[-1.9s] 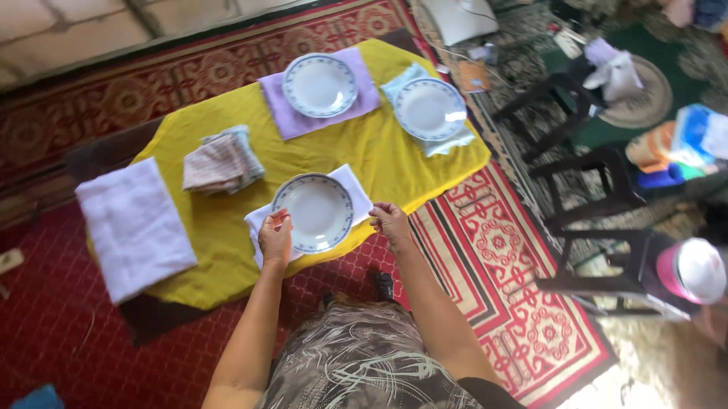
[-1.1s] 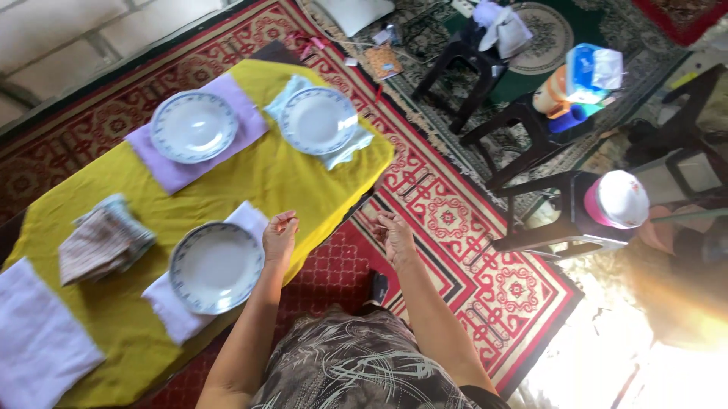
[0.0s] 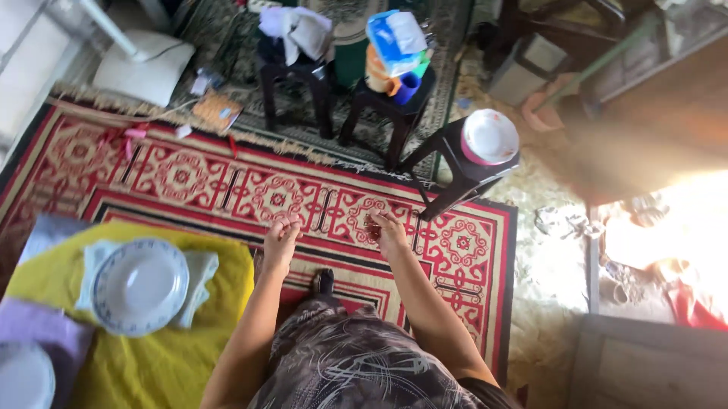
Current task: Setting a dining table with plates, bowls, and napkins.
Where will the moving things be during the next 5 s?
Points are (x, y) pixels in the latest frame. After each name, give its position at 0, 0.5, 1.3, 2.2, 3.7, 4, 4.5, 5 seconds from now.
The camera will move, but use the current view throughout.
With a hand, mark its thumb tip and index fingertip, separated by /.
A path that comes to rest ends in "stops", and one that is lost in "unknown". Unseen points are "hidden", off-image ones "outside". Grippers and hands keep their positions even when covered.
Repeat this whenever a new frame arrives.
white plate with orange flowers: (490, 136) (490, 136) (490, 136) (490, 136) (459, 113) (459, 115) (467, 109) (499, 108)
left hand: (298, 222)/(296, 214) (345, 131)/(347, 129) (414, 97)/(414, 95) (427, 103)/(422, 99) (427, 115)/(418, 117) (422, 118)/(415, 119) (405, 117)/(400, 118) (408, 118)/(402, 121)
right hand: (373, 209)/(371, 213) (409, 158)/(408, 161) (478, 131)/(475, 132) (473, 142)/(480, 145) (475, 126)/(486, 130) (480, 128)/(486, 129) (485, 126)/(489, 125) (512, 125)/(520, 129)

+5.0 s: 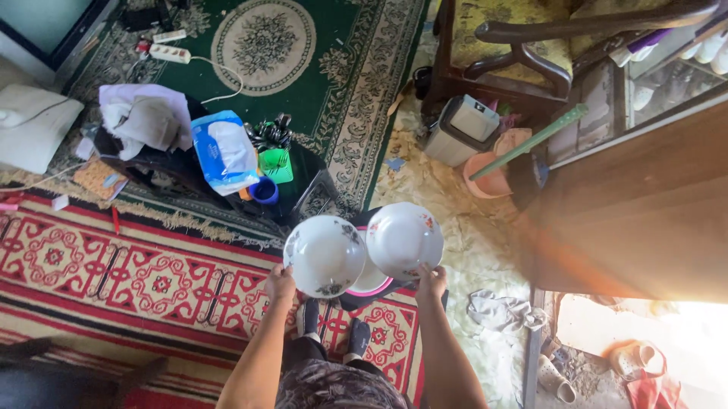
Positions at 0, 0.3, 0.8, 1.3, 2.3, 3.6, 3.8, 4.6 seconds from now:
white plate with orange flowers: (405, 241) (416, 246) (408, 251) (406, 253) (404, 271) hidden hidden hidden
white deep plate with dark flowers: (324, 257) (342, 254) (357, 247) (365, 252) (338, 296) outside outside outside
left hand: (291, 265)/(286, 264) (310, 265)/(307, 264) (325, 259)/(323, 260) (334, 265)/(333, 265) (301, 319)/(304, 317) outside outside outside
right hand: (420, 263)/(430, 264) (433, 263)/(442, 262) (419, 266)/(427, 264) (416, 271)/(422, 272) (371, 270)/(370, 270) outside outside outside

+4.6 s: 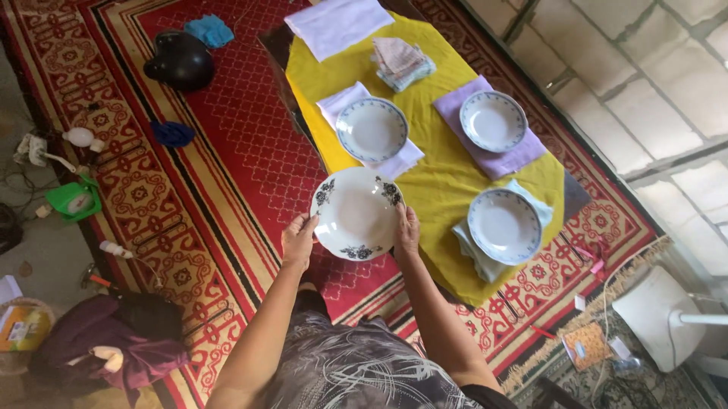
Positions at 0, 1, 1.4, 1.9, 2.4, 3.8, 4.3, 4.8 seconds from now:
white deep plate with dark flowers: (357, 214) (302, 111) (308, 73) (321, 39) (332, 40) (344, 47) stops
left hand: (315, 216)/(317, 215) (262, 106)/(266, 107) (274, 66)/(277, 68) (291, 26)/(295, 30) (311, 17)/(314, 21) (291, 21)/(295, 25) (263, 35)/(267, 35) (265, 35)/(270, 35)
right hand: (400, 205)/(393, 208) (343, 108)/(337, 110) (348, 71)/(342, 79) (356, 45)/(350, 50) (357, 55)/(354, 59) (342, 66)/(345, 73) (348, 83)/(352, 87) (341, 86)/(344, 90)

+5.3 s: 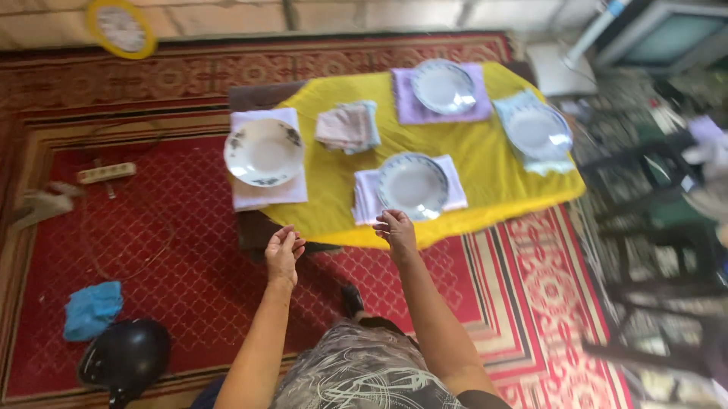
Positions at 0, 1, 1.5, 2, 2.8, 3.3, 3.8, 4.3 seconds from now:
left hand: (291, 233)/(292, 227) (488, 233)/(488, 228) (569, 249)/(570, 244) (592, 234)/(593, 231) (674, 231)/(674, 232) outside outside outside
right hand: (385, 212)/(385, 212) (574, 268)/(570, 267) (652, 301)/(648, 301) (664, 296)/(660, 295) outside outside outside outside

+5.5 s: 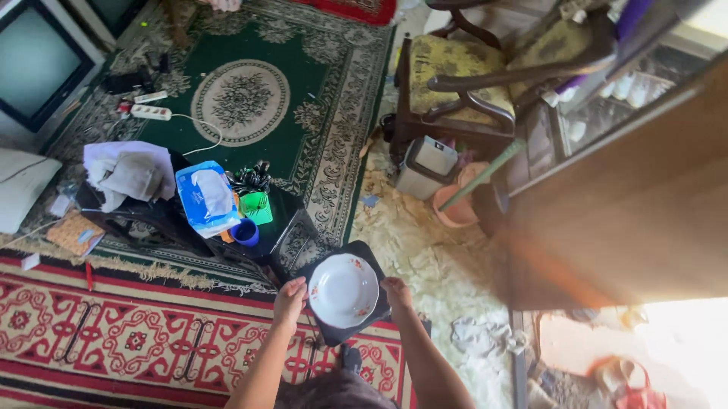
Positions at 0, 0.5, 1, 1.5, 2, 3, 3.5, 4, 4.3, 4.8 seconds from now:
white plate with orange flowers: (344, 290) (352, 301) (349, 295) (350, 297) (351, 293) (364, 296) (391, 281) (387, 303) (384, 305) (384, 313)
plain white bowl: hidden hidden hidden hidden hidden (324, 301) (321, 298) (344, 312) stops
left hand: (306, 285)/(305, 279) (328, 308)/(317, 303) (318, 304)/(311, 299) (321, 302)/(312, 297) (321, 299)/(314, 293) (322, 305)/(317, 295) (301, 320)/(293, 312) (325, 333)/(315, 326) stops
right hand: (382, 281)/(384, 279) (377, 298)/(387, 286) (372, 294)/(381, 286) (375, 296)/(381, 289) (373, 290)/(378, 288) (387, 293)/(392, 289) (413, 282)/(423, 278) (401, 302)/(406, 292) (399, 305)/(411, 295) (373, 301)/(375, 288)

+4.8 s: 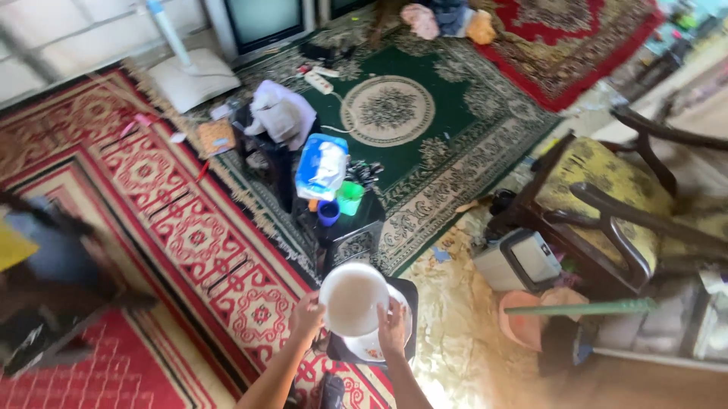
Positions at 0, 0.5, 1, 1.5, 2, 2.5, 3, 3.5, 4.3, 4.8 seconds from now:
plain white bowl: (354, 299) (308, 301) (198, 339) outside outside outside outside outside outside outside
left hand: (325, 304)/(322, 293) (277, 322)/(272, 311) (154, 387)/(146, 373) outside outside outside outside outside outside outside
right hand: (381, 304)/(390, 297) (336, 300)/(338, 290) (229, 325)/(229, 317) (54, 386)/(56, 376) outside outside outside outside outside outside

